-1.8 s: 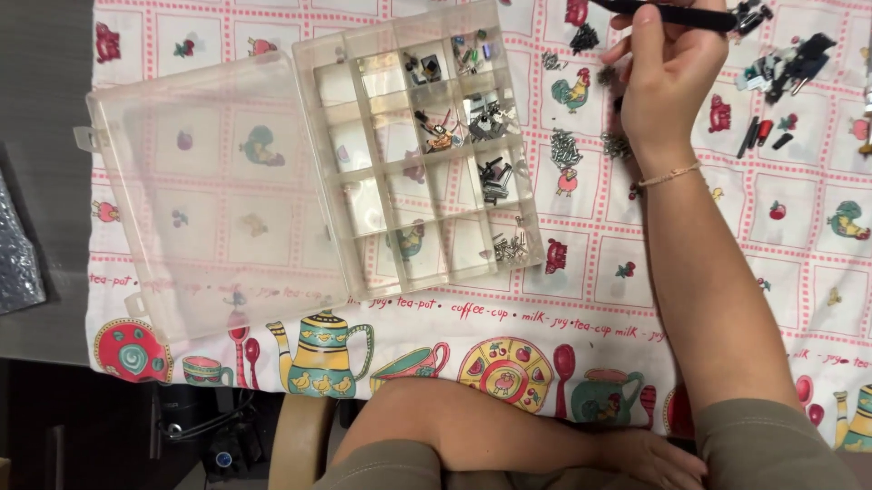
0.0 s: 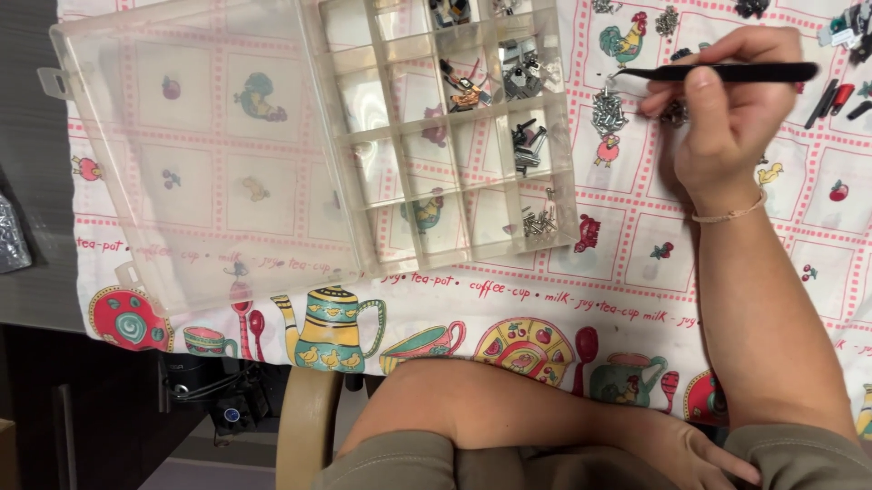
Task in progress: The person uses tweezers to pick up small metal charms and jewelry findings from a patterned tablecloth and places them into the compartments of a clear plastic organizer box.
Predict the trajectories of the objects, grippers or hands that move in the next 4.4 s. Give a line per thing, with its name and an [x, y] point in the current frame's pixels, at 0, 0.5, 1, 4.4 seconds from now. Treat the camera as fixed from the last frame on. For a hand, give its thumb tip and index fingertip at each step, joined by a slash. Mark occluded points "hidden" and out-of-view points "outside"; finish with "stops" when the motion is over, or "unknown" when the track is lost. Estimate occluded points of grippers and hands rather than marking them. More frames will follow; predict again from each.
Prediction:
black curved-tip tweezers: [717, 72] [588, 166] [743, 90] [701, 101]
right hand: [701, 62]/[715, 56] [571, 162]/[554, 156] [731, 86]/[737, 65] [684, 94]/[696, 78]

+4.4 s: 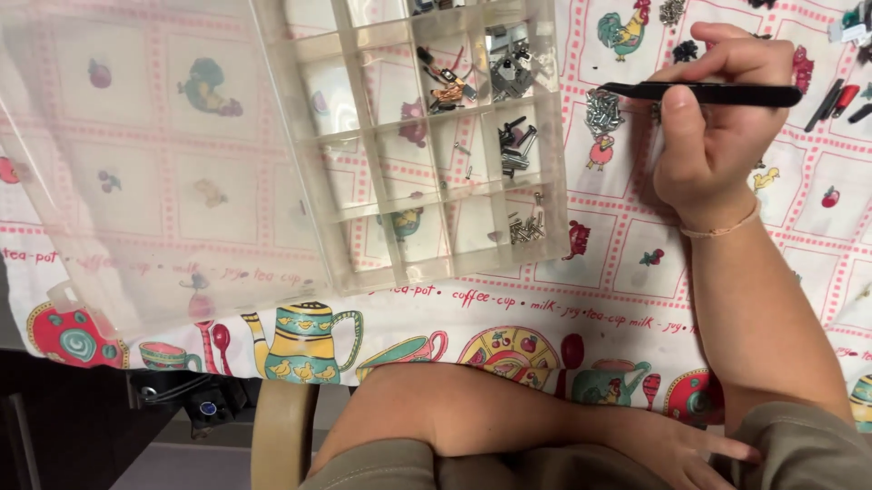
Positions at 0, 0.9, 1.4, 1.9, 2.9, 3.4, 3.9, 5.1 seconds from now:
black curved-tip tweezers: [700, 94] [646, 144] [715, 92] [765, 43] [719, 42] [560, 172] [734, 58] [740, 48]
left hand: outside [715, 466]/[762, 447] [717, 463]/[761, 451] [688, 455]/[734, 453] [692, 449]/[735, 455] unknown
right hand: [683, 86]/[696, 67] [645, 144]/[632, 124] [722, 100]/[691, 71] [742, 41]/[747, 31] [703, 37]/[686, 31] [548, 161]/[546, 157] [726, 51]/[721, 49] [724, 39]/[710, 46]

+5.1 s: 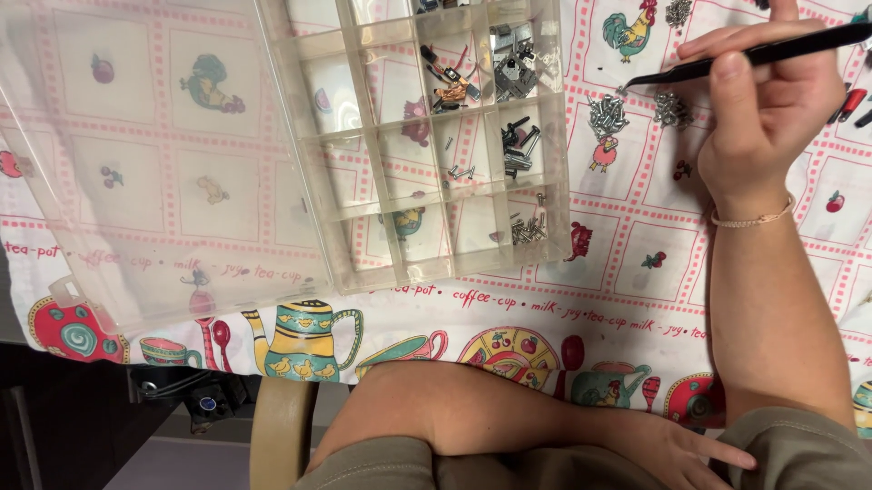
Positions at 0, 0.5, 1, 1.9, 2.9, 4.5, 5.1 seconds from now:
black curved-tip tweezers: [749, 57] [557, 174] [725, 68] [696, 95] [702, 87] [737, 66] [727, 64]
left hand: [712, 487]/outside [716, 444]/[753, 447] [711, 488]/outside [703, 461]/[749, 459] [707, 482]/outside [712, 474]/outside outside
right hand: [733, 47]/[718, 54] [552, 167]/[557, 169] [722, 57]/[727, 51] [731, 85]/[710, 56] [681, 80]/[681, 69] [779, 57]/[747, 52] [723, 51]/[729, 48]

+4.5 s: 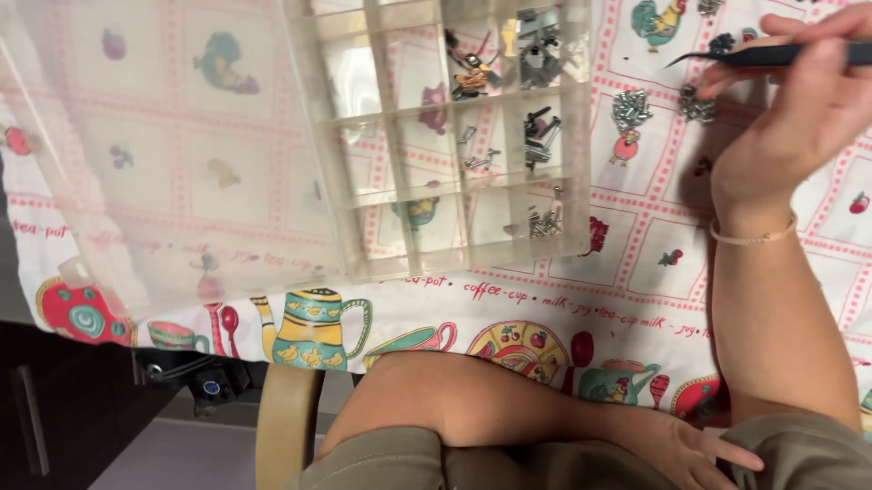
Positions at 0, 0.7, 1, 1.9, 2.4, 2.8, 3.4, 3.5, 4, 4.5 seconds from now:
black curved-tip tweezers: [786, 56] [776, 53] [783, 70] [772, 58] [757, 65] [760, 61] [785, 109] [796, 72] [789, 63] [795, 56]
left hand: [717, 471]/outside outside [710, 481]/outside [714, 475]/outside [718, 485]/outside [714, 481]/outside [714, 489]/outside outside outside outside
right hand: [836, 46]/[797, 41] [774, 38]/[780, 36] [819, 46]/[802, 36] [785, 49]/[780, 37] [725, 55]/[746, 46] [758, 50]/[765, 48] [789, 100]/[789, 84] [781, 58]/[797, 42] [754, 50]/[756, 43] [762, 42]/[763, 40]

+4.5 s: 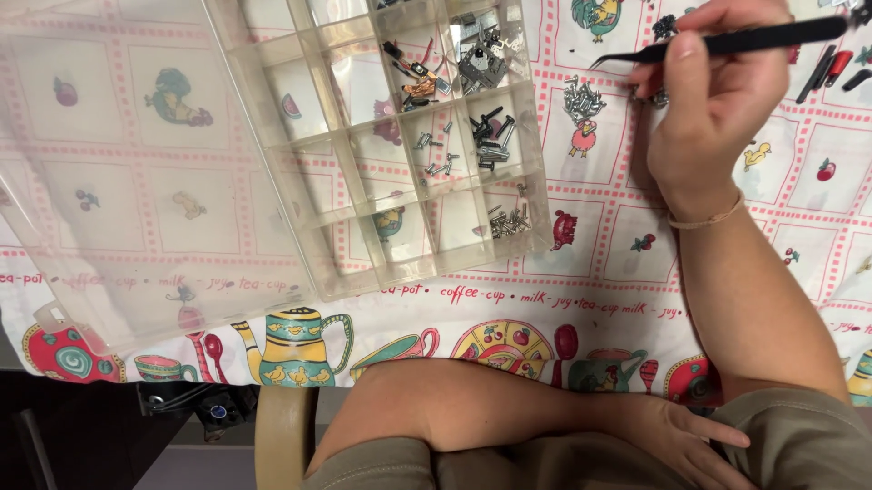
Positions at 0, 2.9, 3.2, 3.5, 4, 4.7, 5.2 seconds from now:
black curved-tip tweezers: [722, 44] [698, 60] [639, 88] [540, 202] [708, 89] [714, 63] [550, 201]
left hand: outside [727, 452]/[761, 483] [707, 411]/[748, 403] [711, 391]/[749, 396] [725, 469]/outside [718, 481]/outside unknown
right hand: [689, 33]/[691, 30] [692, 46]/[698, 40] [666, 107]/[643, 68] [523, 189]/[512, 184] [692, 76]/[686, 67] [722, 43]/[704, 52] [529, 198]/[515, 189]

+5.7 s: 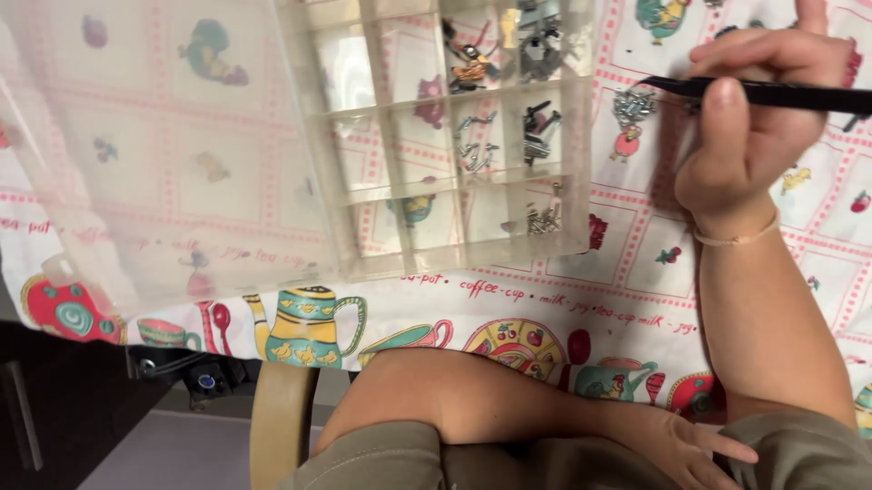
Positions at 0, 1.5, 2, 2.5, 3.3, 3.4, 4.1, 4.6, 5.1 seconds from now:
black curved-tip tweezers: [760, 93] [753, 100] [768, 80] [722, 128] [758, 94] [764, 85] [773, 50] [607, 184] [785, 71]
left hand: [712, 478]/outside [701, 453]/[747, 460] outside [704, 451]/[748, 454] [709, 457]/[749, 470] [712, 456]/outside [716, 452]/outside [706, 433]/[749, 421] [708, 466]/outside
right hand: [730, 79]/[738, 59] [747, 92]/[728, 72] [736, 62]/[730, 61] [703, 126]/[676, 97] [747, 84]/[735, 68] [731, 72]/[731, 61] [786, 31]/[777, 29] [574, 183]/[554, 156] [757, 59]/[770, 36]

